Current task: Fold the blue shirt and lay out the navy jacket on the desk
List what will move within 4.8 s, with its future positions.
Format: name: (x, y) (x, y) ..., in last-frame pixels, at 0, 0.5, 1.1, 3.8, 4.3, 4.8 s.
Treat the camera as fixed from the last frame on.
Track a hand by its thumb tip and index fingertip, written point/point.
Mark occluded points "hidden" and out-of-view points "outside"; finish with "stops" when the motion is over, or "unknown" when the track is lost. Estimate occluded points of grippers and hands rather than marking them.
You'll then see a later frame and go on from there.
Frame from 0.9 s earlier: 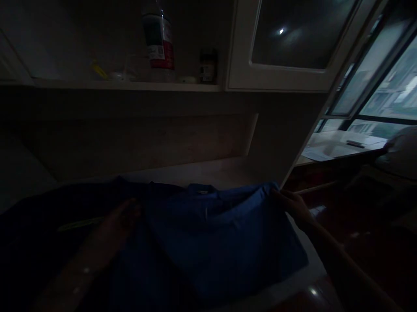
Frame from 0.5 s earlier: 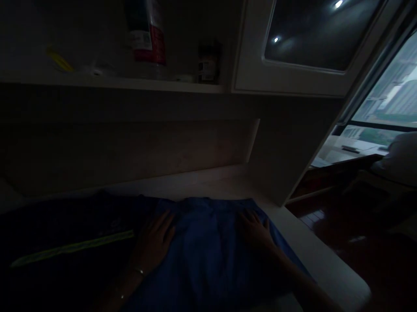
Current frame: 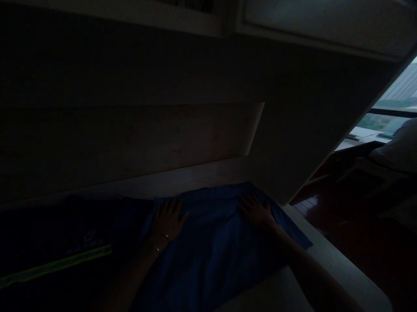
blue shirt: (212, 243) (216, 218) (214, 215) (218, 231) stops
navy jacket with thin reflective stripes: (55, 273) (55, 273) (55, 273) outside (107, 296) (180, 291)
left hand: (187, 214)/(182, 201) (196, 195)/(190, 186) (196, 193)/(191, 185) unknown
right hand: (240, 205)/(239, 195) (241, 190)/(239, 183) (242, 189)/(238, 182) (97, 264)/(107, 258) (117, 213)/(141, 185) (228, 234)/(228, 227)

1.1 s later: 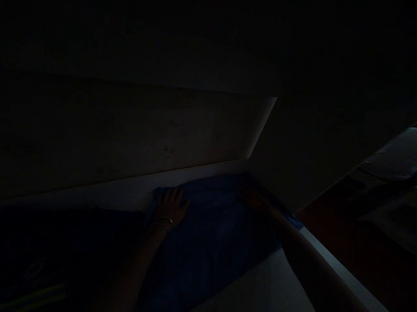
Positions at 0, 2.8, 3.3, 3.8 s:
blue shirt: (212, 232) (222, 272) stops
navy jacket with thin reflective stripes: (49, 277) outside outside outside
right hand: (243, 196)/(238, 187) outside (38, 278)/(103, 207) (233, 268)/(231, 253)

